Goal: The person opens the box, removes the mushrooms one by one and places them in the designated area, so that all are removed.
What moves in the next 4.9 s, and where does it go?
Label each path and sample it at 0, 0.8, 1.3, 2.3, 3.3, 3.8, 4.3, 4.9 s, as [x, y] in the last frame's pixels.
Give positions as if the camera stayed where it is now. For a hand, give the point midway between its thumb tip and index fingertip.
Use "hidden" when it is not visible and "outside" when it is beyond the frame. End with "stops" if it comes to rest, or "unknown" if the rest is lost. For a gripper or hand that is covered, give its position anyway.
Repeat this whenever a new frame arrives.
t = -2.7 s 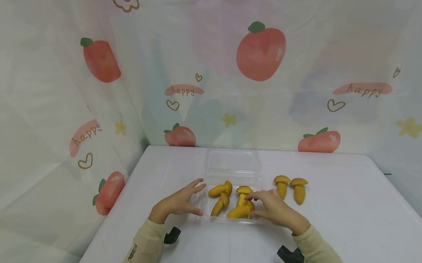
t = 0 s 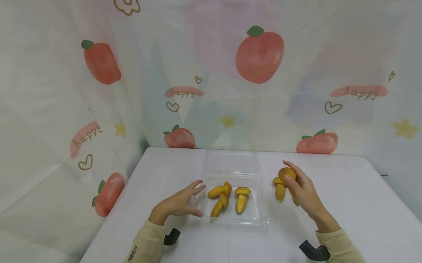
yellow mushroom: [288, 177] [298, 173] [309, 172] [319, 185] [317, 193] stops
right hand: [290, 169] [301, 170] [312, 168] [321, 180] [321, 186] [324, 186] [332, 183] [324, 175]

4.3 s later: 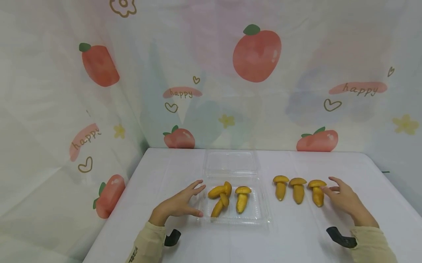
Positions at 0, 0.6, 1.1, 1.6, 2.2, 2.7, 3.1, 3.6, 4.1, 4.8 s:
right hand: [332, 181] [324, 173] [308, 173] [291, 177] [270, 182] [250, 190] [247, 194] [249, 198] [248, 200] [250, 190]

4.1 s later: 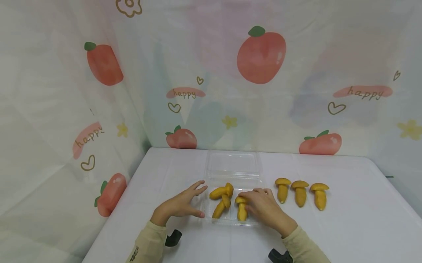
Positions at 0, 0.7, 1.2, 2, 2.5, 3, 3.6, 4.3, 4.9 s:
yellow mushroom: [242, 208] [244, 202] [251, 191] [271, 189] [298, 183] [323, 180] [345, 188] [342, 198] [341, 199]
right hand: [249, 202] [252, 192] [260, 182] [279, 180] [301, 178] [327, 174] [351, 180] [350, 190] [350, 190]

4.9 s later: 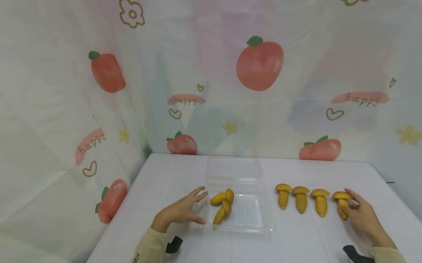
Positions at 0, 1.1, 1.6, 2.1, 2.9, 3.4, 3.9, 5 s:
right hand: [351, 195] [325, 180] [290, 185] [264, 189] [240, 201] [233, 204] [230, 205] [233, 201]

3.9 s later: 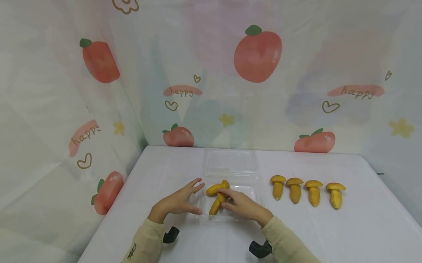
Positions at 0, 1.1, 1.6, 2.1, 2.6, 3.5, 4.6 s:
yellow mushroom: [217, 204] [219, 200] [232, 188] [246, 186] [258, 188] [285, 185] [313, 185]
right hand: [227, 197] [229, 193] [239, 182] [250, 179] [259, 178] [288, 180] [318, 181]

